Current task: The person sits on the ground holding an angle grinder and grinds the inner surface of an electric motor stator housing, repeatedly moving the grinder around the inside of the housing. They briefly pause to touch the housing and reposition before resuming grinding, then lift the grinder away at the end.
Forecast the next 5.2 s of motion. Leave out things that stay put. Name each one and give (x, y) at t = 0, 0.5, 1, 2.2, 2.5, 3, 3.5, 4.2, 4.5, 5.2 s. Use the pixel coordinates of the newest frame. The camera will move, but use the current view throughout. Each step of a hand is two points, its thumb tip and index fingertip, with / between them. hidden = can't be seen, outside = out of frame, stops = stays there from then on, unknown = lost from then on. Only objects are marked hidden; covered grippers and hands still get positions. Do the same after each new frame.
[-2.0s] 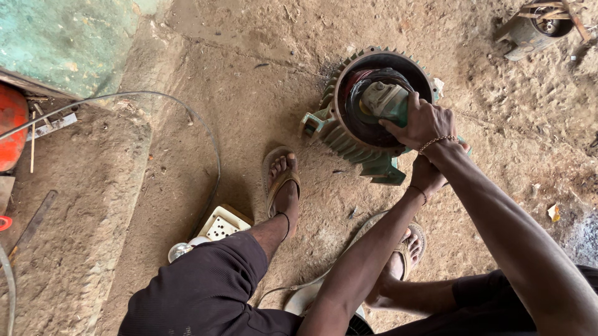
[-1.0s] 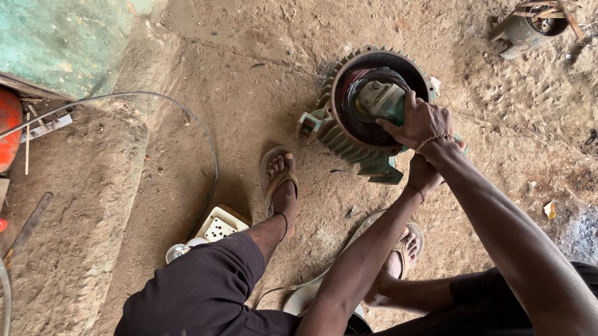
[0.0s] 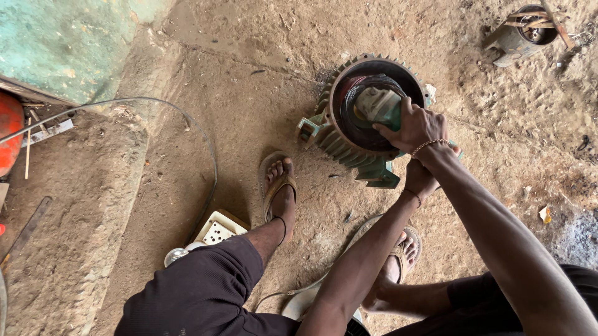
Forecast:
left hand: (460, 154)/(444, 141) (456, 150)/(446, 145) (450, 129)/(463, 123) (452, 134)/(463, 132) (464, 138)/(467, 140) (448, 135)/(459, 132) (459, 141)/(461, 135) (458, 147)/(457, 135) stops

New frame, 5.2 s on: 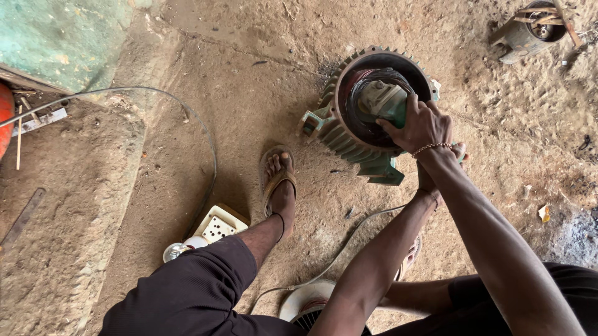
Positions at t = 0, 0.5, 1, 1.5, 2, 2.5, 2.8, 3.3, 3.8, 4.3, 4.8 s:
left hand: (462, 144)/(459, 133) (464, 146)/(464, 136) (462, 147)/(463, 141) (462, 150)/(462, 143) (458, 147)/(457, 140) (453, 148)/(455, 140) (454, 148)/(455, 141) (456, 146)/(454, 140) (452, 147)/(453, 140) (454, 146)/(452, 143) (450, 147)/(450, 144)

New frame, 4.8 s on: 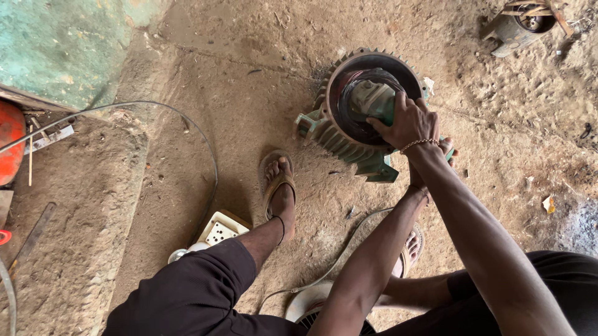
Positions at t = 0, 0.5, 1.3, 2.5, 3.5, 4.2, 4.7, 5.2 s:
green angle grinder: (396, 114) (397, 114) (445, 108) (547, 85) (551, 95) (549, 90) (534, 90) (534, 75)
left hand: (447, 140)/(448, 138) (439, 142)/(446, 136) (499, 176)/(482, 171) (326, 99)/(318, 80) (336, 76)/(336, 75) (340, 88)/(335, 83) (355, 99)/(363, 85) (353, 111)/(351, 112)
right hand: (365, 121)/(399, 91) (369, 125)/(400, 91) (420, 120)/(456, 101) (540, 64)/(561, 58) (539, 57)/(553, 60) (541, 52)/(557, 51) (523, 58)/(531, 81) (519, 58)/(562, 51)

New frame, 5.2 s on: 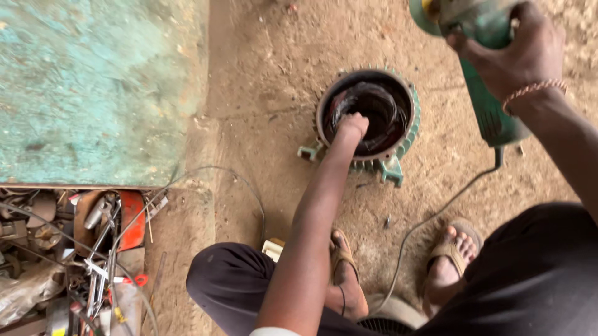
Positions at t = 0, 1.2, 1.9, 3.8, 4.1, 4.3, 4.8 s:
green angle grinder: (484, 54) (489, 52) (445, 22) (441, 31) (443, 31) (441, 30) (460, 25)
left hand: (362, 126)/(363, 126) (334, 109)/(334, 92) (364, 107)/(349, 83) unknown
right hand: (457, 46)/(505, 20) (455, 40)/(500, 7) (412, 32)/(453, 17) (409, 42)/(450, 22) (412, 44)/(452, 25) (409, 43)/(450, 26) (418, 34)/(464, 11)

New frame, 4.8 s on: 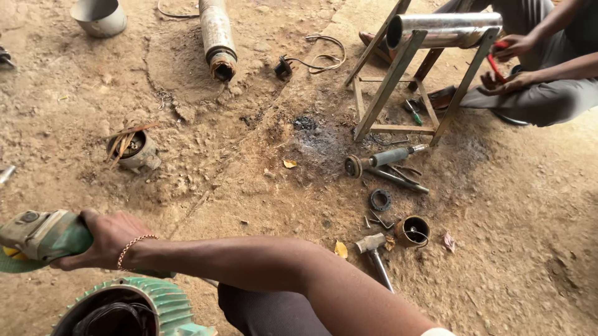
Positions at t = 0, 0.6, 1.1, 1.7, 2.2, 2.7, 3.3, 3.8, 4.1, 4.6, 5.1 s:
green angle grinder: (77, 238) (104, 231) (121, 262) (108, 262) (95, 288) (124, 260) (120, 246) (122, 259) (117, 264) stops
right hand: (37, 277)/(76, 226) (65, 254)/(89, 219) (93, 284)/(84, 256) (84, 296)/(93, 259) (59, 305)/(90, 278) (85, 280)/(106, 254) (93, 245)/(115, 229) (93, 263)/(112, 231) (84, 269)/(110, 239) (85, 265)/(107, 236) (81, 269)/(110, 240)

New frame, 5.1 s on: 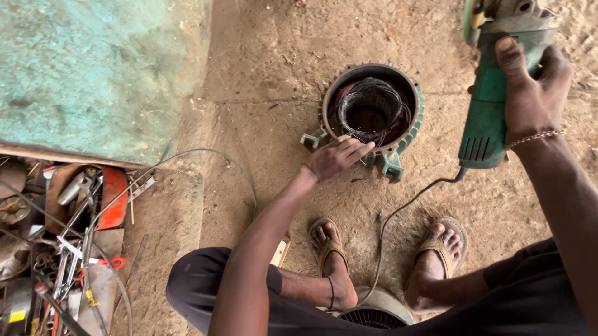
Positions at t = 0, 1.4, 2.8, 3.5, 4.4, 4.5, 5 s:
green angle grinder: (498, 75) (478, 81) (405, 116) (402, 110) stops
left hand: (357, 152)/(371, 144) (409, 149)/(414, 135) (452, 140)/(448, 129) (452, 135)/(442, 123) (454, 133)/(443, 121) stops
right hand: (503, 49)/(509, 50) (462, 68)/(488, 70) (374, 126)/(405, 101) stops

